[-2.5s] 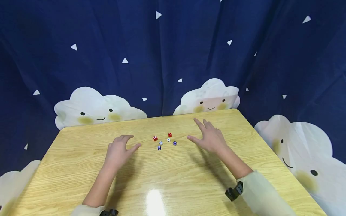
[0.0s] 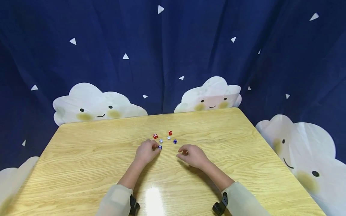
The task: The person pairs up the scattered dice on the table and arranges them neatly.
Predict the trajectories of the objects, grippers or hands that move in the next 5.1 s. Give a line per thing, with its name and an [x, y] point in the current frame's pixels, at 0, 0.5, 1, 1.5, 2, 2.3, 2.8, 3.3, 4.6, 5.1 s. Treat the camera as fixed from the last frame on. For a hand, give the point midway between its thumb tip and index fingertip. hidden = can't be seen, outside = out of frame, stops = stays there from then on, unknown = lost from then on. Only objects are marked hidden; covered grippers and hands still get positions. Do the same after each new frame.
blue die: [160, 147] [162, 153] [165, 165] [165, 168] stops
left hand: [161, 149] [163, 155] [166, 165] [166, 169] stops
right hand: [179, 154] [178, 154] [176, 158] [171, 166] [168, 168] [168, 168] [169, 166] [177, 150] [177, 142] [177, 146]

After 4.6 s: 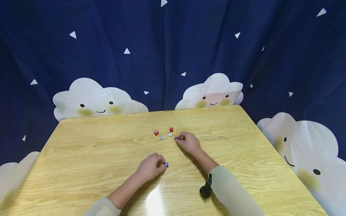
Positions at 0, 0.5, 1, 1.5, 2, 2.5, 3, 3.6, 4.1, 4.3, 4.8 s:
blue die: [176, 139] [176, 142] [177, 148] [175, 157] [172, 163] [171, 163] stops
left hand: [167, 166] [167, 166] [167, 166] [167, 166] [167, 166] [167, 166] [167, 166] [167, 167] [167, 167] [166, 165] [162, 155]
right hand: [178, 140] [178, 143] [178, 149] [177, 158] [175, 164] [173, 164] stops

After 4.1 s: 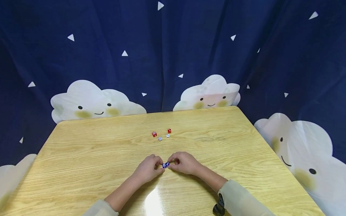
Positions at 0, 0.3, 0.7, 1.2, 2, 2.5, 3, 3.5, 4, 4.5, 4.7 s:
left hand: [165, 168] [164, 166] [160, 156] [158, 149] [158, 142] [159, 141] stops

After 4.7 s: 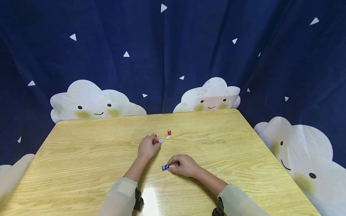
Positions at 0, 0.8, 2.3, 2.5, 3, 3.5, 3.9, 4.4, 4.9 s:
white die: [161, 141] [159, 142] [157, 150] [157, 151] [158, 154] [160, 157] stops
left hand: [161, 143] [159, 143] [158, 151] [158, 152] [159, 155] [160, 158] stops

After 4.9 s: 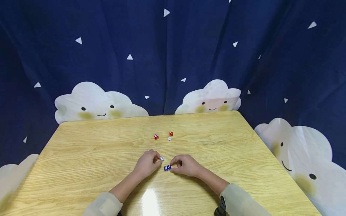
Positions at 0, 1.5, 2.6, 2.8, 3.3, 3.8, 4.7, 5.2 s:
right hand: [172, 168] [180, 147] [173, 140] [172, 139] [172, 139] [172, 139] [176, 141] [176, 143]

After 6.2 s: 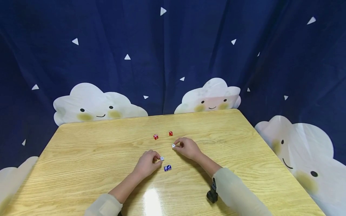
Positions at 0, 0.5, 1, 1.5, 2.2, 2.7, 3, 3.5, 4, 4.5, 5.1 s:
white die: [174, 146] [172, 150] [170, 152] [167, 156] stops
left hand: [163, 161] [163, 161] [163, 161] [163, 161] [163, 161] [163, 161] [162, 161] [158, 154] [153, 145] [153, 144] [155, 141]
right hand: [175, 147] [174, 150] [171, 153] [169, 156] [168, 158] stops

